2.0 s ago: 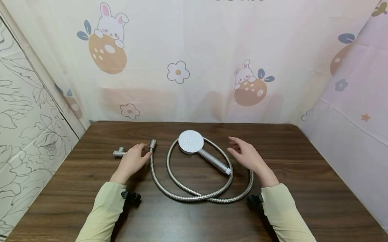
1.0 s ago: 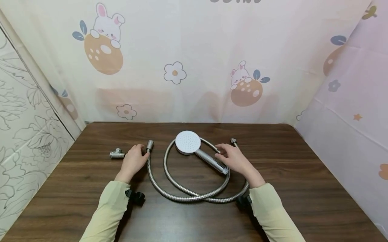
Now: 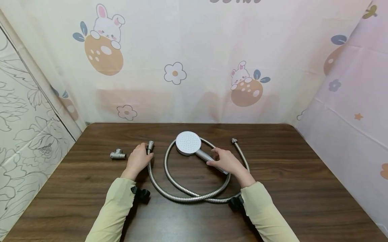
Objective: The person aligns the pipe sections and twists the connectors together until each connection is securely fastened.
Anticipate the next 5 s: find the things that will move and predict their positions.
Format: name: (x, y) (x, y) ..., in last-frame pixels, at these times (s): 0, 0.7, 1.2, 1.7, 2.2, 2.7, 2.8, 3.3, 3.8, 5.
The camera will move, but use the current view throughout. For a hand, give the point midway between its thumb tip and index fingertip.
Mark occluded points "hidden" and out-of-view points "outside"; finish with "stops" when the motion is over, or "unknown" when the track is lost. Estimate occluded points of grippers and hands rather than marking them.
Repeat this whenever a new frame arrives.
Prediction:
chrome shower head with white face: (197, 151) (197, 152) (196, 154) (195, 155) (195, 153) (197, 147) (198, 146) (200, 140) (200, 136) (194, 131)
flexible metal shower hose: (191, 200) (190, 200) (190, 202) (189, 204) (189, 204) (189, 206) (189, 206) (189, 208) (189, 210) (189, 214)
left hand: (154, 149) (154, 148) (157, 147) (160, 146) (161, 145) (164, 141) (164, 140) (167, 140) (171, 144) (177, 146)
right hand: (215, 157) (213, 161) (211, 162) (209, 161) (209, 160) (208, 156) (209, 154) (209, 150) (208, 147) (200, 144)

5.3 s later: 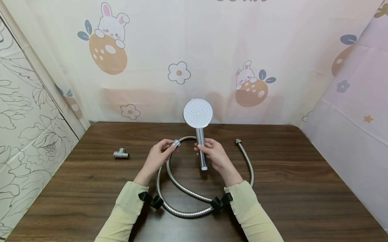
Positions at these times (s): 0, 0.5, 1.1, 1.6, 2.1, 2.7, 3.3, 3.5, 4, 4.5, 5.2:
chrome shower head with white face: (199, 129) (202, 126) (203, 124) (204, 122) (206, 122) (207, 121) (210, 121) (211, 120) stops
flexible metal shower hose: (192, 215) (193, 218) (194, 219) (196, 220) (199, 221) stops
left hand: (181, 145) (184, 148) (186, 148) (186, 150) (187, 151) (187, 150) (189, 151) stops
right hand: (205, 143) (205, 140) (204, 137) (204, 134) (205, 134) (205, 132) (207, 131) stops

